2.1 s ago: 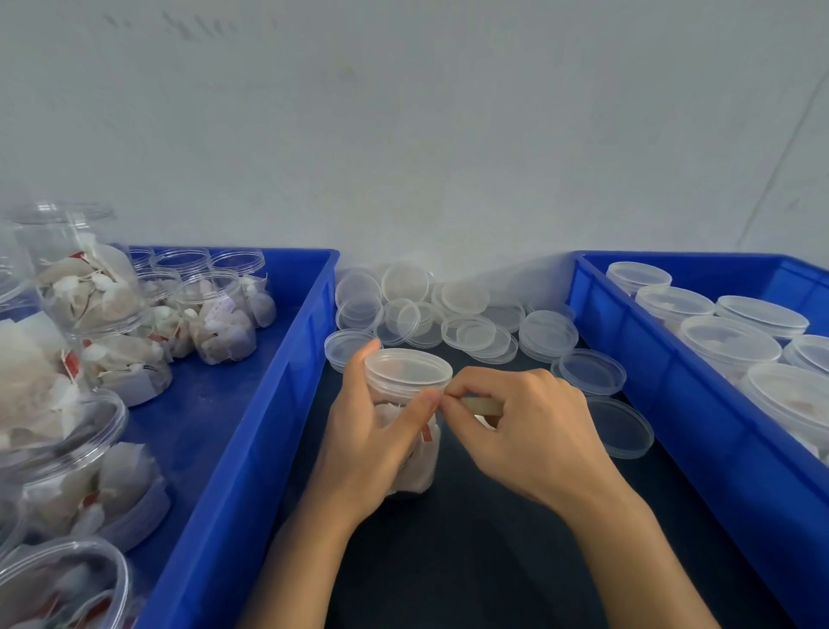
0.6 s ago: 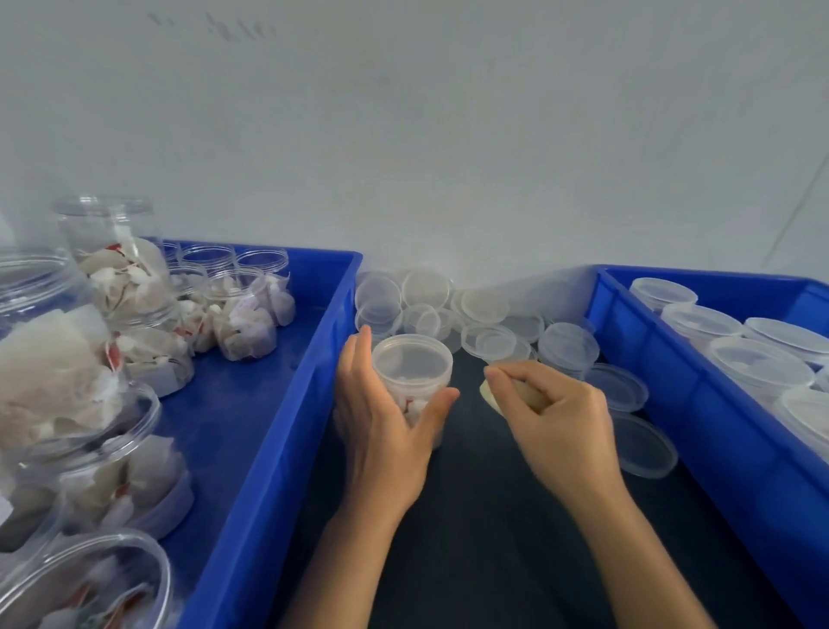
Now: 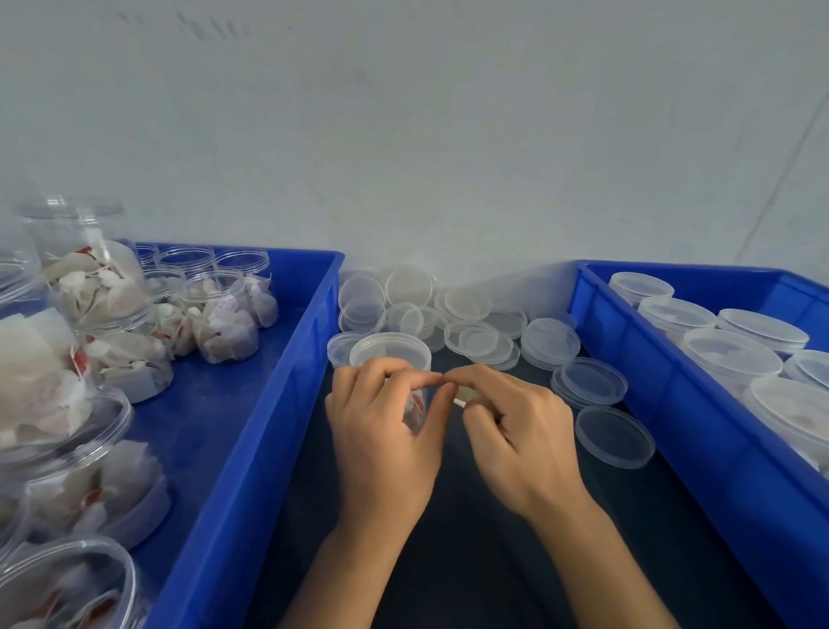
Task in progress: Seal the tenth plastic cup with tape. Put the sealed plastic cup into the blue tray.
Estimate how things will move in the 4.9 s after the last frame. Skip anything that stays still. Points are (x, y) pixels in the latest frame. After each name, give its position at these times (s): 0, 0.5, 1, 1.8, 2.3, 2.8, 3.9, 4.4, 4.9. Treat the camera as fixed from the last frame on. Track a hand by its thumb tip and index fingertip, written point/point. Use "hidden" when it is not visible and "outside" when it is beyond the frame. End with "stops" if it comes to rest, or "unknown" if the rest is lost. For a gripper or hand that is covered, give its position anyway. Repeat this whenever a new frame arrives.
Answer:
lidded clear plastic cup with sachets: (392, 370) (392, 370) (392, 370) (392, 370) (392, 370) (396, 386) (466, 302) (620, 210) (640, 224)
roll of clear tape: (477, 397) (486, 399) (483, 402) (480, 403) (483, 402) (459, 421) (472, 432) stops
left hand: (450, 386)/(435, 379) (448, 389)/(443, 398) (442, 380)/(434, 391) (423, 385)/(428, 388) (410, 378)/(393, 359) (411, 384)/(378, 342) (474, 350)/(399, 287) (583, 257)/(580, 217) (597, 271)/(617, 241)
right hand: (481, 406)/(440, 383) (494, 401)/(461, 355) (504, 402)/(471, 361) (487, 386)/(480, 361) (473, 386)/(469, 368) (439, 425)/(427, 389) (430, 321)/(437, 249) (597, 208)/(622, 169) (628, 210)/(647, 189)

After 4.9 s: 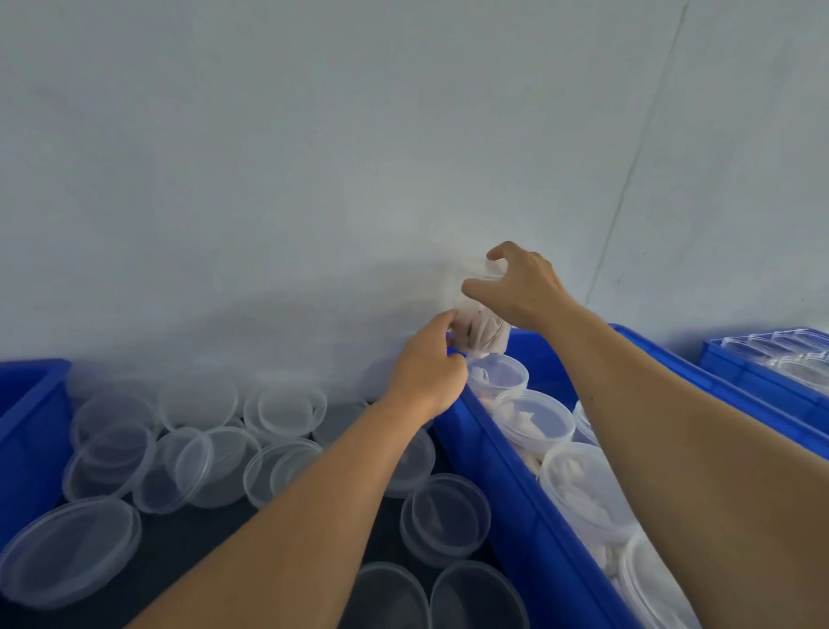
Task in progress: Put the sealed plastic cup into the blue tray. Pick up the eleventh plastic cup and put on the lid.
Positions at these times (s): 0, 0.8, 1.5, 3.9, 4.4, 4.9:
lidded clear plastic cup with sachets: (481, 311) (478, 324) (474, 371) (461, 401) stops
clear plastic cup with sachets: hidden hidden hidden outside (66, 623) (66, 622)
left hand: (445, 357)/(464, 318) (472, 374)/(462, 343) (472, 373)/(463, 346) (59, 609)/outside outside outside
right hand: (470, 285)/(489, 255) (464, 308)/(489, 272) (458, 362)/(468, 341) outside outside (257, 528)/(282, 480)

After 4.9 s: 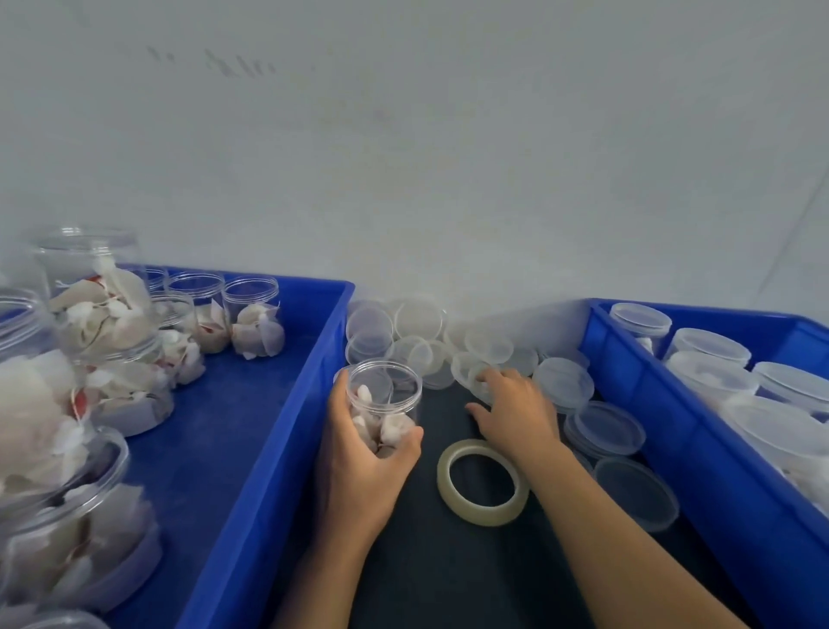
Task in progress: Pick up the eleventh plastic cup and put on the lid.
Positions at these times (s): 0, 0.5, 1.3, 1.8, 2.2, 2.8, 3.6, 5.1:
clear plastic cup with sachets: (385, 410) (388, 414) (431, 431) (422, 432) (417, 437) (419, 453) (426, 468) (431, 441)
translucent round plastic lid: (477, 374) (469, 338) (447, 402) (438, 396) (437, 403) (440, 409) (442, 411) (455, 413)
left hand: (419, 436)/(350, 371) (423, 431)/(360, 371) (473, 456)/(404, 359) (466, 443)/(413, 371) (467, 452)/(408, 377) (459, 450)/(428, 388) (454, 449)/(437, 402) (465, 460)/(421, 377)
right hand: (466, 402)/(480, 378) (493, 335)/(498, 313) (488, 394)/(475, 370) (447, 412)/(447, 369) (466, 412)/(447, 376) (449, 431)/(443, 387) (457, 425)/(440, 401) (427, 428)/(462, 398)

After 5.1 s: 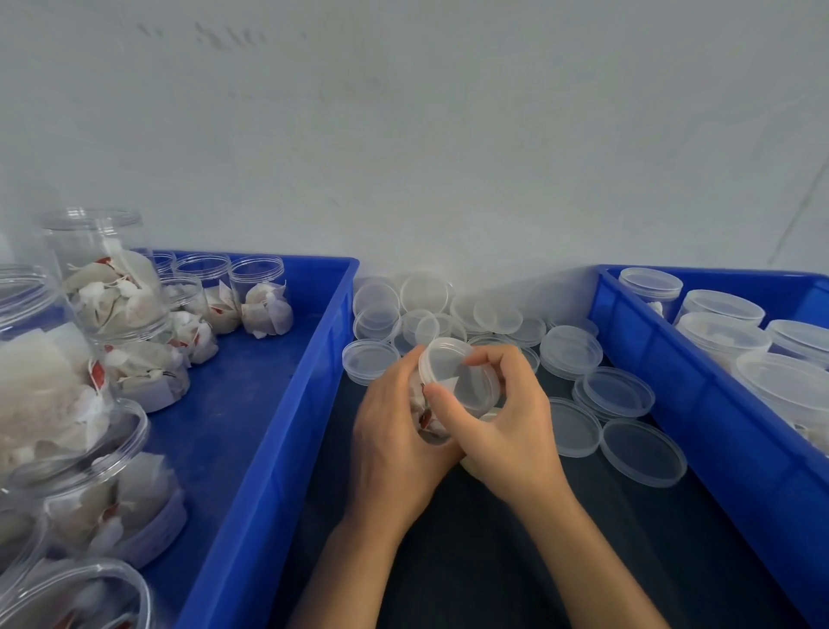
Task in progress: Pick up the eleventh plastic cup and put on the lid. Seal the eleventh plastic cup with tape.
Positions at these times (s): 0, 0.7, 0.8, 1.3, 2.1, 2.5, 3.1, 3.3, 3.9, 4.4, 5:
roll of clear tape: (490, 441) (490, 441) (490, 441) (490, 441) (490, 441) (491, 443) (492, 445) (487, 427) (494, 380) (519, 415) (502, 408)
clear plastic cup with sachets: (438, 406) (450, 420) (446, 410) (444, 405) (447, 410) (444, 403) (401, 388) (401, 383) (405, 390) stops
translucent round plastic lid: (460, 376) (474, 385) (470, 381) (463, 378) (465, 384) (455, 377) (400, 355) stops
left hand: (472, 423)/(426, 344) (488, 430)/(454, 371) (489, 425)/(442, 357) (480, 418)/(428, 347) (476, 427)/(432, 356) (466, 413)/(426, 351) (438, 390)/(368, 342) (438, 395)/(364, 342) (434, 395)/(407, 357) (482, 404)/(470, 372) (497, 404)/(481, 362)
right hand: (432, 392)/(467, 362) (452, 375)/(495, 397) (468, 371)/(486, 373) (453, 398)/(464, 338) (428, 406)/(478, 365) (416, 395)/(464, 350) (479, 410)/(489, 399) (437, 433)/(473, 432) (520, 374)/(494, 345) (557, 399)/(530, 395) (521, 391)/(508, 366)

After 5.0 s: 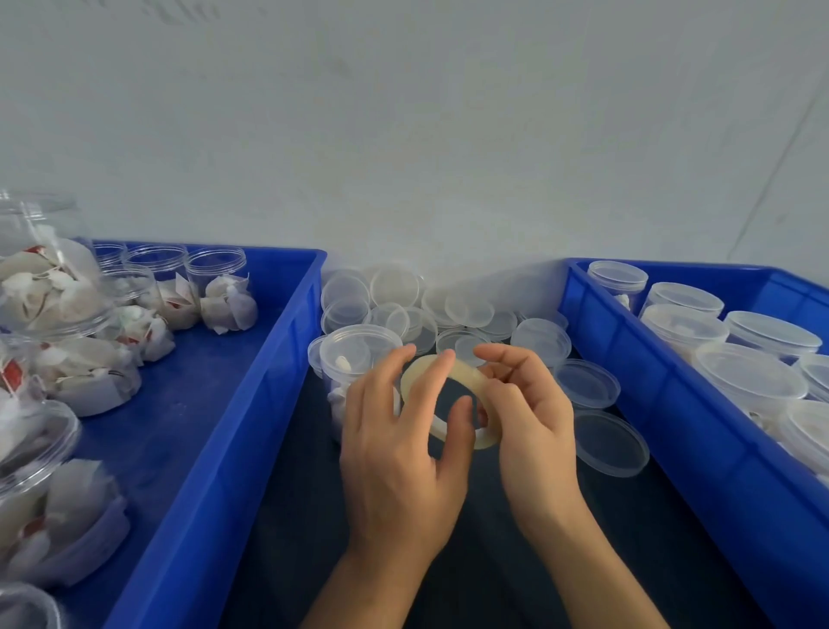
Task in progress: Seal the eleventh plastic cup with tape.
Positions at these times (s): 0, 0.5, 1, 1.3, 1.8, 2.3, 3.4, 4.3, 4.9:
roll of clear tape: (452, 402) (462, 381) (455, 389) (460, 411) (445, 410) (451, 421) (473, 423) (493, 415) (491, 418)
clear plastic cup with sachets: (356, 383) (356, 383) (356, 383) (356, 383) (356, 383) (356, 383) (360, 385) (412, 409) (413, 415)
translucent round plastic lid: (361, 350) (361, 350) (361, 350) (361, 350) (361, 350) (361, 350) (360, 351) (430, 368) (431, 371)
left hand: (459, 398)/(444, 355) (456, 400)/(447, 372) (452, 398)/(447, 383) (444, 399)/(444, 394) (429, 401)/(436, 407) (421, 401)/(430, 415) (375, 390)/(315, 350) (436, 405)/(409, 323) (452, 400)/(407, 323)
right hand: (484, 384)/(471, 358) (485, 403)/(459, 360) (477, 407)/(455, 364) (474, 426)/(444, 365) (454, 429)/(430, 383) (441, 428)/(424, 391) (446, 416)/(446, 424) (457, 395)/(456, 402) (459, 393)/(457, 408)

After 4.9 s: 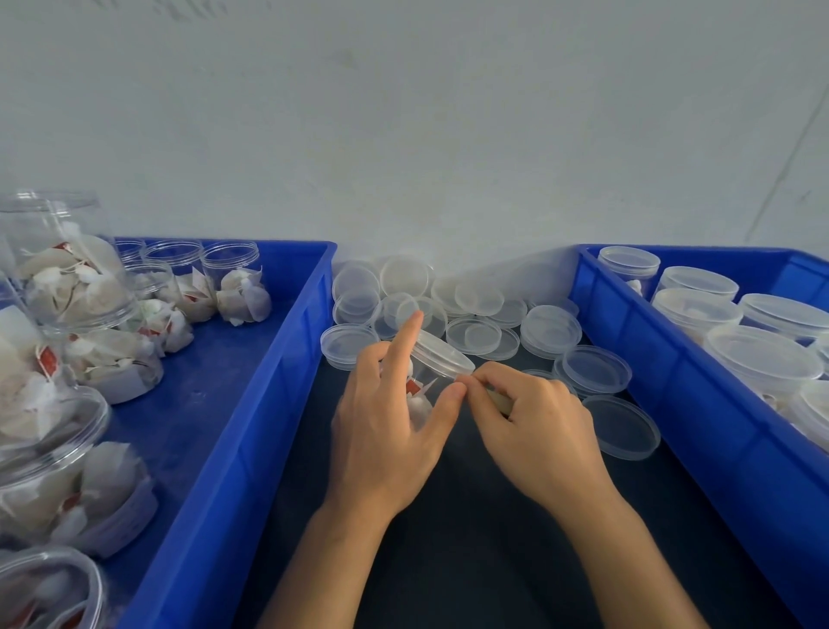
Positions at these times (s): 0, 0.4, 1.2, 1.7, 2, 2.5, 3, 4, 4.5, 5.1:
roll of clear tape: (500, 401) (497, 400) (482, 393) (500, 394) (497, 395) (497, 392) (477, 383) (494, 397) (496, 407) (483, 399)
clear plastic cup with sachets: (422, 396) (421, 395) (409, 402) (423, 417) (424, 422) (426, 426) (416, 419) (414, 424) (415, 430) (421, 397)
translucent round plastic lid: (440, 355) (439, 354) (414, 350) (430, 360) (433, 361) (435, 364) (416, 358) (420, 363) (425, 368) (431, 361)
left hand: (461, 383)/(416, 309) (459, 377)/(418, 311) (419, 359)/(393, 323) (422, 360)/(414, 337) (416, 360)/(415, 336) (436, 373)/(409, 341) (419, 356)/(392, 332) (414, 361)/(399, 334) (413, 367)/(400, 342) (457, 372)/(404, 323)
right hand: (468, 377)/(466, 392) (466, 379)/(465, 394) (463, 380)/(458, 365) (475, 374)/(472, 357) (476, 373)/(456, 351) (462, 379)/(451, 352) (462, 391)/(442, 349) (467, 384)/(456, 360) (465, 389)/(444, 355) (463, 380)/(446, 350)

